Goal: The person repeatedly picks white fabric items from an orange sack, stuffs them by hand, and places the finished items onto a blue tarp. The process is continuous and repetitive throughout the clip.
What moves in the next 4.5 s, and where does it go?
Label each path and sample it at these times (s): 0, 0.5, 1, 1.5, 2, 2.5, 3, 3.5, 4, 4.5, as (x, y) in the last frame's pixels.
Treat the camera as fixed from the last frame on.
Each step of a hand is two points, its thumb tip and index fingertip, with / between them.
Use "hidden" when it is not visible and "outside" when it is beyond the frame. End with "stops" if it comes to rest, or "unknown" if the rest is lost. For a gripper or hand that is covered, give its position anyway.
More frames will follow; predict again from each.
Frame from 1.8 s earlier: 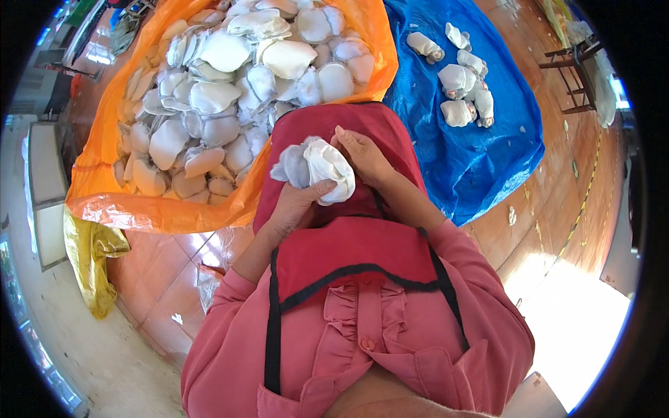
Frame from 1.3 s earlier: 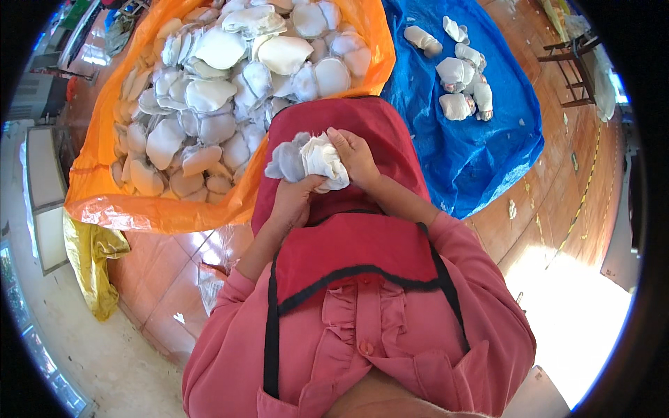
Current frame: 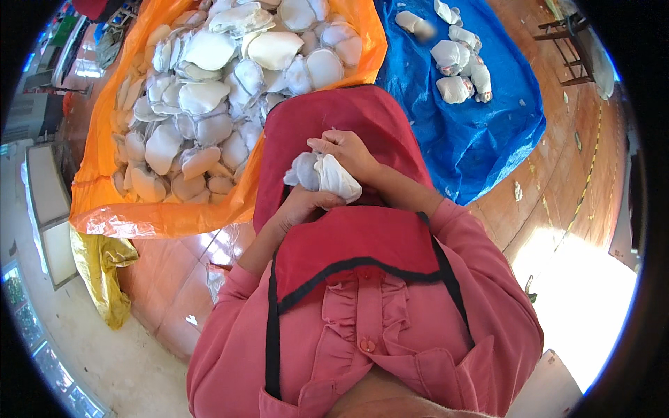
white and grey plush toy skin with a face: (325, 176) (306, 159) (309, 161) (325, 148) (331, 174) (306, 145) (315, 155) (319, 172) (316, 160) (316, 163)
left hand: (339, 197)/(341, 168) (320, 167)/(311, 149) (276, 149)/(282, 148) (302, 169)/(302, 162) (317, 191)/(315, 167) (288, 172)/(280, 160) (296, 166)/(266, 132) (299, 172)/(293, 156) (302, 175)/(287, 150) (302, 184)/(288, 151)
right hand: (312, 142)/(322, 154) (329, 167)/(328, 146) (331, 174)/(326, 157) (350, 143)/(352, 129) (348, 160)/(338, 158) (354, 140)/(346, 121) (335, 154)/(333, 122) (342, 155)/(339, 129) (339, 142)/(341, 124) (334, 145)/(337, 128)

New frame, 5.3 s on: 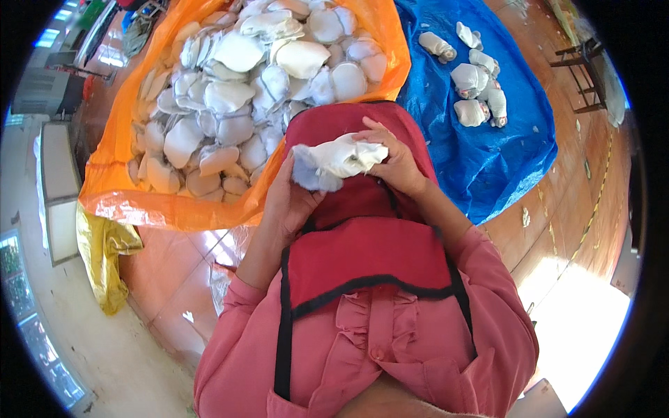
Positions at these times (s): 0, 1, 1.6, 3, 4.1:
white and grey plush toy skin with a face: (337, 160) (346, 169) (336, 172) (341, 185) (352, 148)
left hand: (288, 152)/(310, 150) (316, 177)/(304, 145) (315, 165)/(309, 146) (344, 148)/(332, 147) (345, 151)/(335, 137)
right hand: (361, 168)/(360, 139) (368, 156)/(367, 150) (359, 160)/(358, 139) (355, 177)/(350, 165) (360, 151)/(362, 122)

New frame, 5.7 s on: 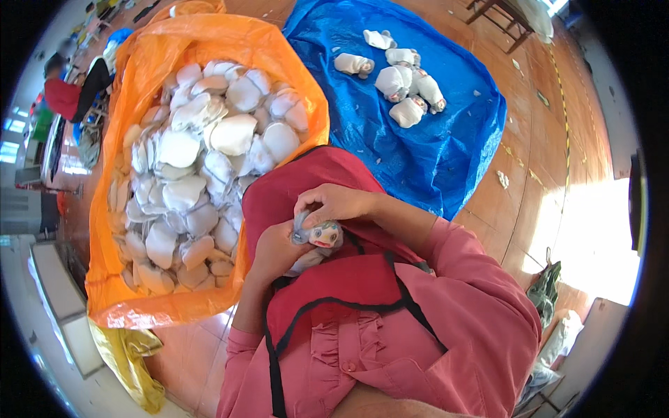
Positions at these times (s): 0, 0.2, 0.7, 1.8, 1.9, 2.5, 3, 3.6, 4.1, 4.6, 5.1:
white and grey plush toy skin with a face: (317, 241) (318, 238) (280, 207) (305, 185) (316, 177) (368, 174) (415, 143) (373, 38) stops
flat white inside-out plush toy skin: (198, 252) (198, 252) (198, 252) (198, 252) (198, 252) (198, 252) (198, 252) (198, 252) (198, 252) (198, 252) (201, 234)
left hand: (318, 239)/(308, 230) (321, 237)/(309, 230) (283, 213)/(276, 205) (283, 177)/(284, 168) (300, 176)/(300, 163) (327, 186)/(323, 174) (252, 219)/(247, 213) (234, 242)/(230, 237) (249, 259)/(247, 256) (198, 258)/(187, 255) (202, 243)/(196, 242)
right hand: (307, 224)/(298, 218) (306, 222)/(303, 215) (313, 204)/(298, 189) (325, 204)/(320, 190) (334, 195)/(332, 177) (381, 173)/(376, 168) (420, 143)/(421, 136) (370, 183)/(367, 178) (364, 171)/(360, 164) (340, 185)/(334, 179) (337, 187)/(332, 182)

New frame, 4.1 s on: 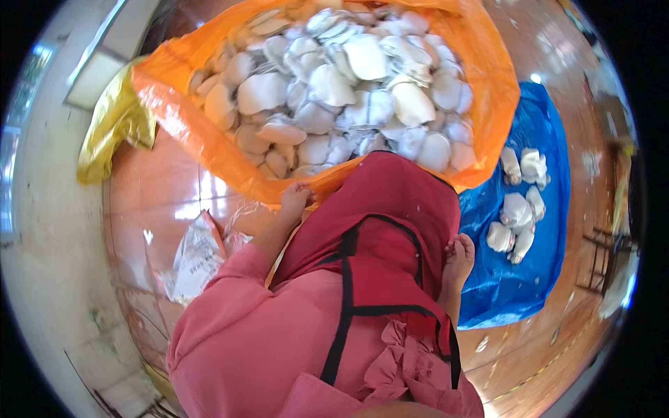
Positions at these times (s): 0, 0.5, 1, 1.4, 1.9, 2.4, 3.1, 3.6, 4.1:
flat white inside-out plush toy skin: (282, 133) (282, 133) (300, 129) (295, 120) (317, 126) (342, 137) (338, 144) (337, 157) (349, 163)
left hand: (309, 188)/(309, 184) (268, 138)/(263, 126) (289, 134)/(284, 128) (282, 127)/(291, 129) (300, 133)/(313, 130) (315, 146)/(327, 140) (325, 151)/(328, 152) (336, 165)/(334, 163) (344, 172)/(341, 169)
right hand: (456, 242)/(459, 234) (436, 230)/(437, 222) (433, 230)/(434, 222) (408, 200)/(406, 193) (365, 166)/(369, 144) (373, 150)/(378, 135) (369, 157)/(375, 143) (351, 170)/(351, 168) (355, 175)/(356, 173)

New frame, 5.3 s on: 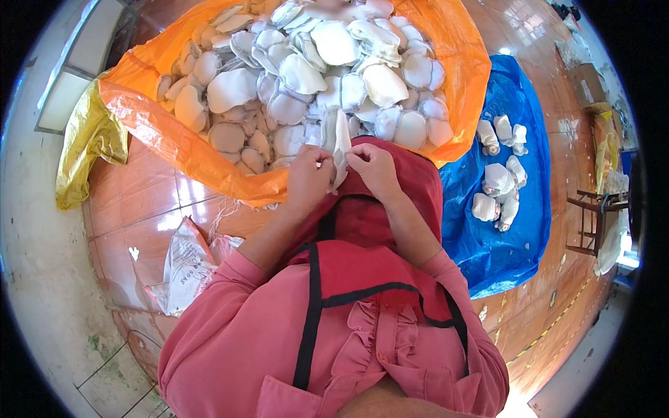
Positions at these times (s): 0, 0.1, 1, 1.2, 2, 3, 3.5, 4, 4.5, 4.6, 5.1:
flat white inside-out plush toy skin: (339, 149) (338, 150) (341, 143) (329, 145) (339, 146) (322, 151) (334, 204) (351, 208) (353, 211) (349, 212) (355, 195)
left hand: (329, 160)/(328, 160) (327, 160)/(327, 160) (329, 163)/(326, 152) (312, 180)/(326, 171) (332, 165)/(324, 147) (319, 172)/(322, 140) (330, 210)/(344, 197) (339, 216)/(362, 190) (335, 200)/(356, 173) (337, 199)/(356, 179) (342, 166)/(363, 150)
right hand: (347, 157)/(347, 157) (351, 155)/(350, 155) (339, 166)/(339, 162) (334, 171)/(333, 168) (373, 144)/(366, 130) (356, 146)/(348, 133) (351, 157)/(332, 157) (357, 167)/(354, 180) (383, 179)/(357, 188) (373, 174)/(350, 187) (393, 185)/(360, 166)

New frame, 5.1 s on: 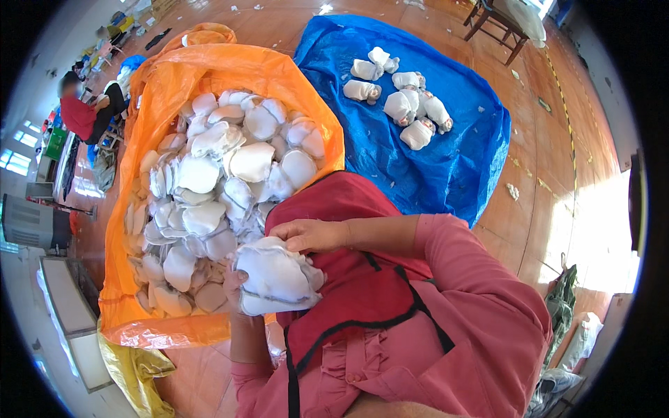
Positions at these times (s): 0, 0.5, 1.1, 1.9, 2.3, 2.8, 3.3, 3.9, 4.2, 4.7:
flat white inside-out plush toy skin: (276, 277) (289, 260) (306, 250) (303, 256) (302, 257) (322, 266) (322, 261) (286, 267) (300, 272) (309, 282)
left hand: (244, 274)/(255, 243) (254, 250)/(265, 231) (304, 260)/(291, 235) (290, 260)/(280, 249) (284, 260)/(278, 246) (306, 286)/(307, 262) (311, 268)/(305, 249) (253, 263)/(262, 247) (252, 279)/(272, 256) (289, 286)/(288, 263)
right hand: (284, 248)/(264, 254) (285, 241)/(272, 232) (306, 240)/(296, 236) (306, 255)/(293, 244) (293, 243)/(286, 236) (330, 249)/(316, 252) (330, 245)/(304, 243) (293, 253)/(274, 246) (296, 256)/(285, 249) (297, 274)/(297, 268)

